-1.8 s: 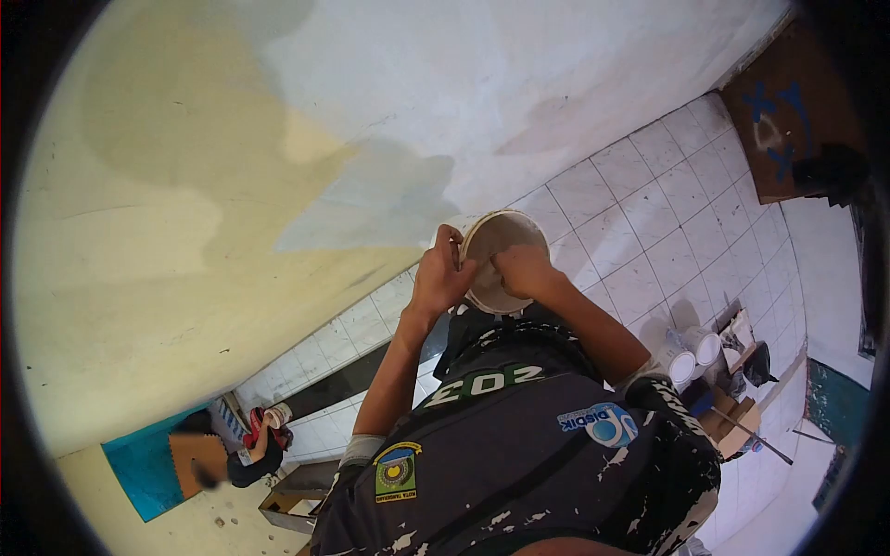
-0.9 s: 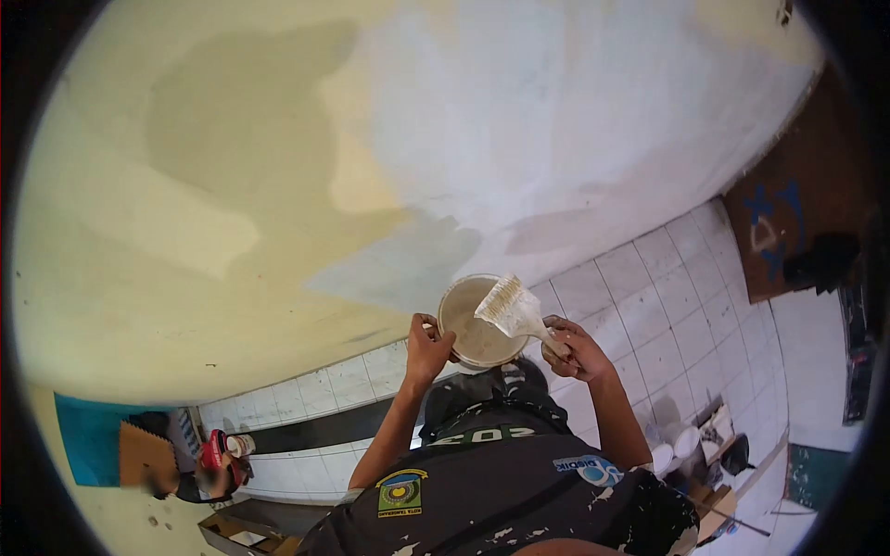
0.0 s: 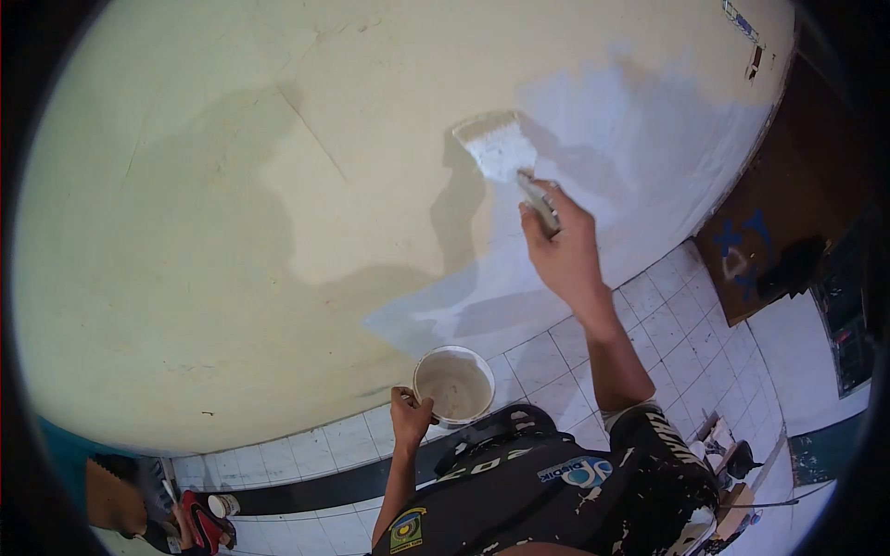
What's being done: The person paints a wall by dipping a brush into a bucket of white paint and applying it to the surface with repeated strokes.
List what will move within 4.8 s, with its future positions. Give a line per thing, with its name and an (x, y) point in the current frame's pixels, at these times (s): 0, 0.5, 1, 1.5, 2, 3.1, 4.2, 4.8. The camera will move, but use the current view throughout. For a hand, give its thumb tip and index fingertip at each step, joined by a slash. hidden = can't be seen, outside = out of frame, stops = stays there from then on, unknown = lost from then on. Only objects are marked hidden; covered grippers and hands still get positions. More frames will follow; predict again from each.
small white paint bucket: (453, 385) (448, 384) (460, 374) (466, 371) (461, 369) (462, 367) (459, 384) (452, 395)
wide white paintbrush: (510, 163) (527, 187) (499, 231) (531, 143) (543, 185) (541, 177) (496, 253) (493, 166)
left hand: (429, 400)/(414, 394) (423, 399)/(408, 393) (436, 389)/(420, 382) (442, 384)/(426, 376) (436, 383)/(420, 376) (439, 383)/(422, 377) (434, 396)/(418, 390) (428, 408)/(412, 401)
right hand: (528, 209)/(525, 181) (539, 234)/(539, 207) (510, 268)/(506, 240) (542, 185)/(539, 154) (558, 228)/(556, 199) (549, 222)/(550, 188) (507, 270)/(504, 257) (502, 217)/(505, 183)

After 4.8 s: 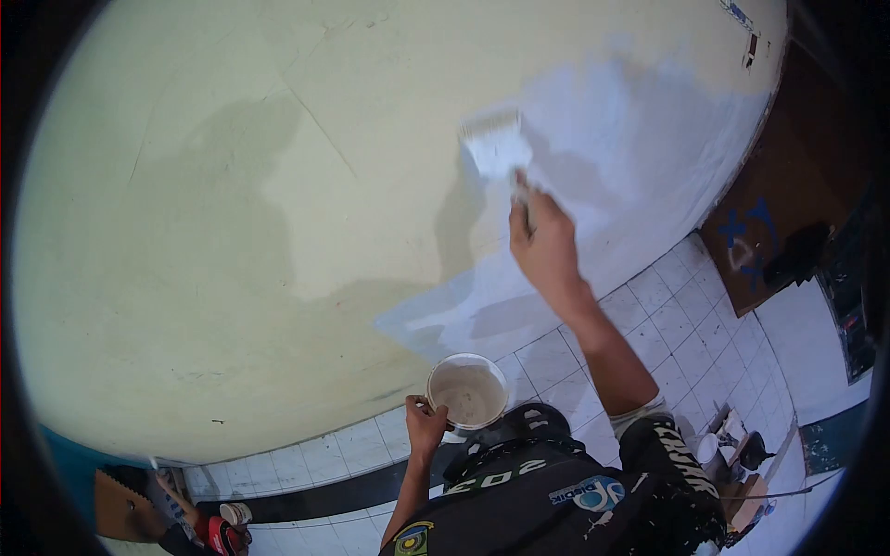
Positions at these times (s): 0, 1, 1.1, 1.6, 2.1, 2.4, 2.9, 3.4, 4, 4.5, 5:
small white paint bucket: (467, 393) (473, 387) (472, 387) (466, 390) (469, 391) (469, 391) (466, 390) (471, 392) (477, 387) (501, 378) (572, 340)
wide white paintbrush: (505, 157) (514, 205) (521, 167) (505, 285) (509, 225) (523, 133) (512, 287) (509, 186) (520, 268) (558, 352) (571, 343)
left hand: (444, 407)/(427, 401) (449, 404)/(431, 393) (450, 404)/(431, 393) (443, 407)/(425, 391) (445, 407)/(429, 392) (445, 409)/(429, 391) (441, 409)/(423, 392) (448, 406)/(433, 390) (452, 402)/(436, 386) (475, 387)/(463, 368) (545, 344)/(541, 316)
right hand: (515, 208)/(518, 174) (524, 233)/(531, 209) (527, 215)/(532, 187) (511, 309)/(509, 292) (519, 242)/(526, 220) (531, 176)/(530, 153) (519, 305)/(520, 290) (522, 211)/(530, 191) (527, 292)/(531, 277) (573, 368)/(569, 360) (582, 362)/(580, 350)

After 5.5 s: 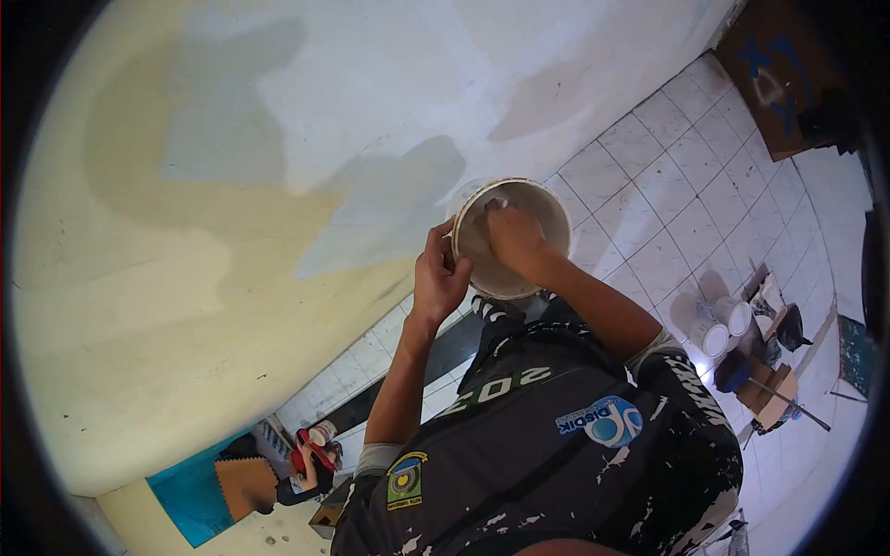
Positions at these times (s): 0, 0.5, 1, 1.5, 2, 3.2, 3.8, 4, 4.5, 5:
small white paint bucket: (509, 238) (510, 229) (519, 235) (516, 236) (519, 236) (499, 227) (464, 248) (437, 262) (374, 309) (357, 327)
wide white paintbrush: (494, 210) (487, 230) (508, 203) (517, 224) (515, 209) (515, 234) (510, 247) (476, 260) (341, 294) (196, 255)
left hand: (462, 260)/(456, 221) (461, 240)/(454, 203) (473, 241)/(466, 207) (475, 242)/(464, 210) (480, 244)/(471, 209) (460, 244)/(445, 218) (438, 274)/(420, 260) (415, 288)/(397, 275) (359, 330)/(345, 321) (345, 347)/(333, 338)
right hand: (495, 231)/(496, 217) (501, 255)/(488, 239) (524, 238)/(511, 223) (529, 250)/(526, 240) (529, 237)/(524, 219) (537, 241)/(535, 241) (549, 252)/(538, 261) (513, 265)/(508, 277) (363, 315)/(360, 303) (238, 282)/(206, 267)

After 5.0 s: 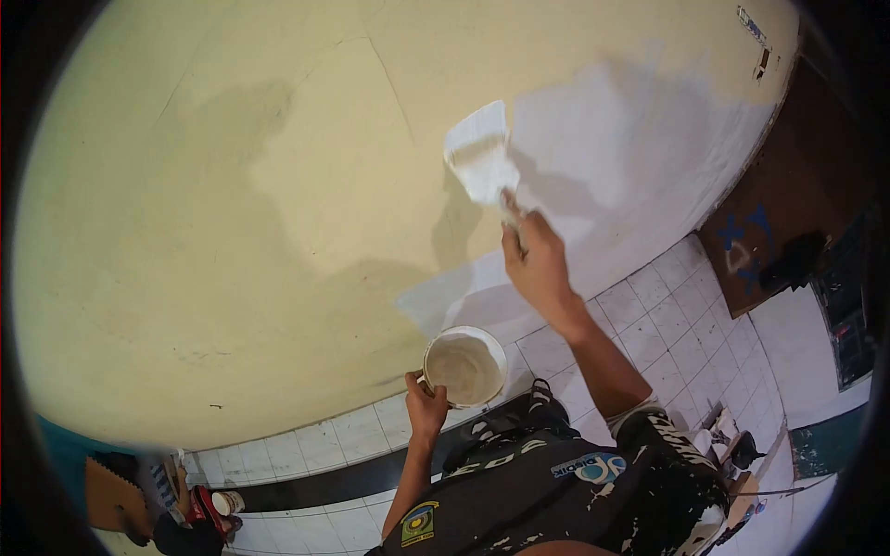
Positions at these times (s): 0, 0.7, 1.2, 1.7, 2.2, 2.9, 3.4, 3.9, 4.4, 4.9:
small white paint bucket: (464, 367) (454, 368) (456, 380) (457, 380) (446, 379) stops
wide white paintbrush: (492, 178) (511, 179) (503, 263) (515, 155) (503, 293) (539, 150) (517, 281) (547, 101) (515, 305) (479, 177)
left hand: (439, 386)/(424, 374) (430, 387)/(415, 375) (430, 397)/(418, 385) (430, 396)/(418, 382) (422, 397)/(408, 384) stops
right hand: (510, 230)/(506, 193) (518, 223)/(520, 189) (512, 281)/(510, 263) (526, 210)/(527, 175) (509, 312)/(510, 297) (546, 190)/(549, 165) (521, 300)/(523, 291) (555, 146)/(556, 126) (524, 318)/(526, 313) (501, 204)/(500, 186)

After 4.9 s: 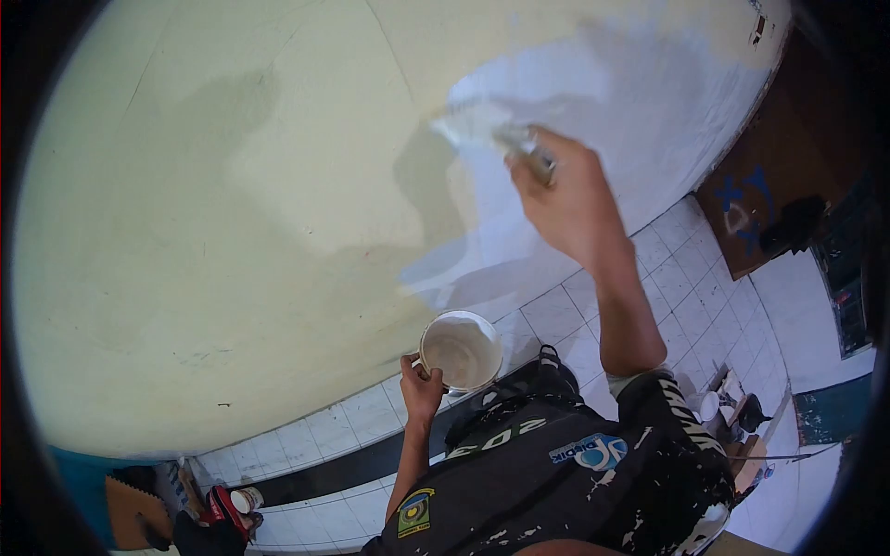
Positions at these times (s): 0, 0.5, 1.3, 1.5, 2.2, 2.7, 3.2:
small white paint bucket: (462, 352) (454, 357) (457, 363) (457, 360) (452, 364) (448, 365) (444, 366)
wide white paintbrush: (491, 132) (480, 233) (482, 136) (470, 136) (464, 225) (442, 169) (467, 256)
left hand: (435, 369)/(421, 358) (431, 376)/(416, 364) (432, 379)/(417, 367) (433, 378)/(419, 367) (430, 381)/(415, 370) stops
right hand: (518, 161)/(515, 142) (487, 269)/(488, 240) (499, 186)/(498, 150) (485, 192)/(485, 152) (477, 244)/(477, 228) (455, 220)/(452, 183) (475, 271)/(476, 260)

